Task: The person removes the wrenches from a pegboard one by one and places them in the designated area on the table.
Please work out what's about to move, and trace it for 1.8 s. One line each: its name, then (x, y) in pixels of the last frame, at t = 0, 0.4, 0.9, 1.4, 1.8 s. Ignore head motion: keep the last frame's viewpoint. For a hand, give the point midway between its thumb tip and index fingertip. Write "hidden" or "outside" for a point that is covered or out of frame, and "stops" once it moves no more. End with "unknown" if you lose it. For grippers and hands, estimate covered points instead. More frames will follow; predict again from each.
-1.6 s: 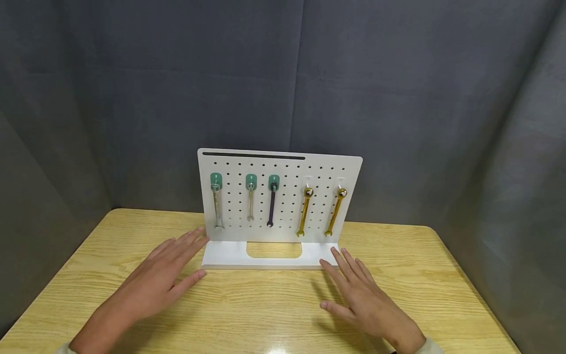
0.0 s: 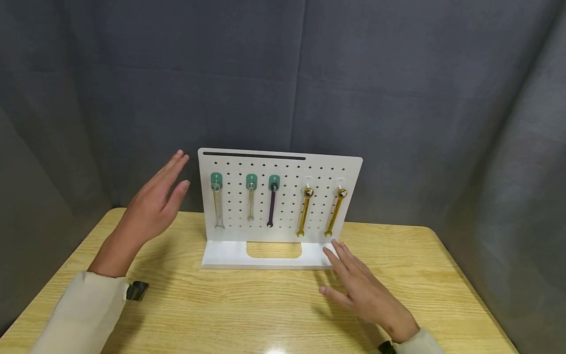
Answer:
left hand: (196, 171) (206, 163) (213, 161) (215, 157) (215, 155)
right hand: (322, 262) (322, 259) (324, 244) (329, 237) (329, 231)

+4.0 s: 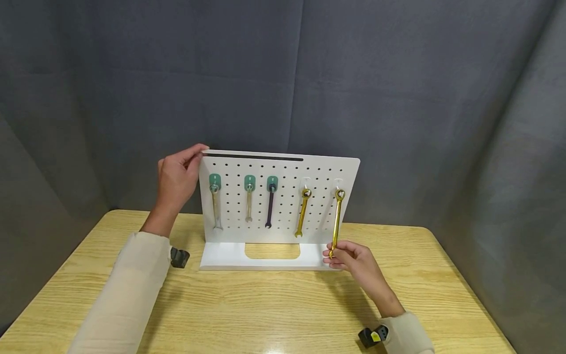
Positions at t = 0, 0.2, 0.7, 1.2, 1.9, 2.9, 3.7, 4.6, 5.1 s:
gold wrench: (337, 222) (337, 222) (340, 226) (341, 226) (349, 222) (365, 244) (354, 260) stops
right hand: (328, 245) (329, 246) (333, 250) (337, 249) (346, 246) (365, 257) (358, 271) (359, 267) (358, 265)

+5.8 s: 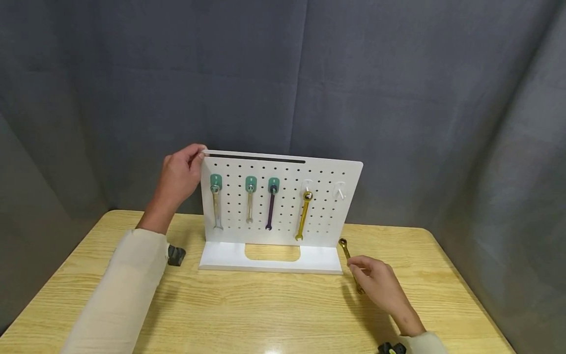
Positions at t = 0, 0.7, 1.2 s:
right hand: (345, 257) (313, 229) (302, 224)

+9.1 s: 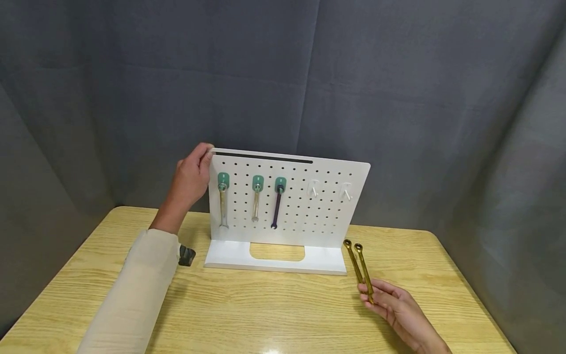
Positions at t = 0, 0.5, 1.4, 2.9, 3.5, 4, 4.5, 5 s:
right hand: (362, 280) (364, 281) (369, 273) (372, 266) (359, 261) (338, 258) (315, 251) (294, 229)

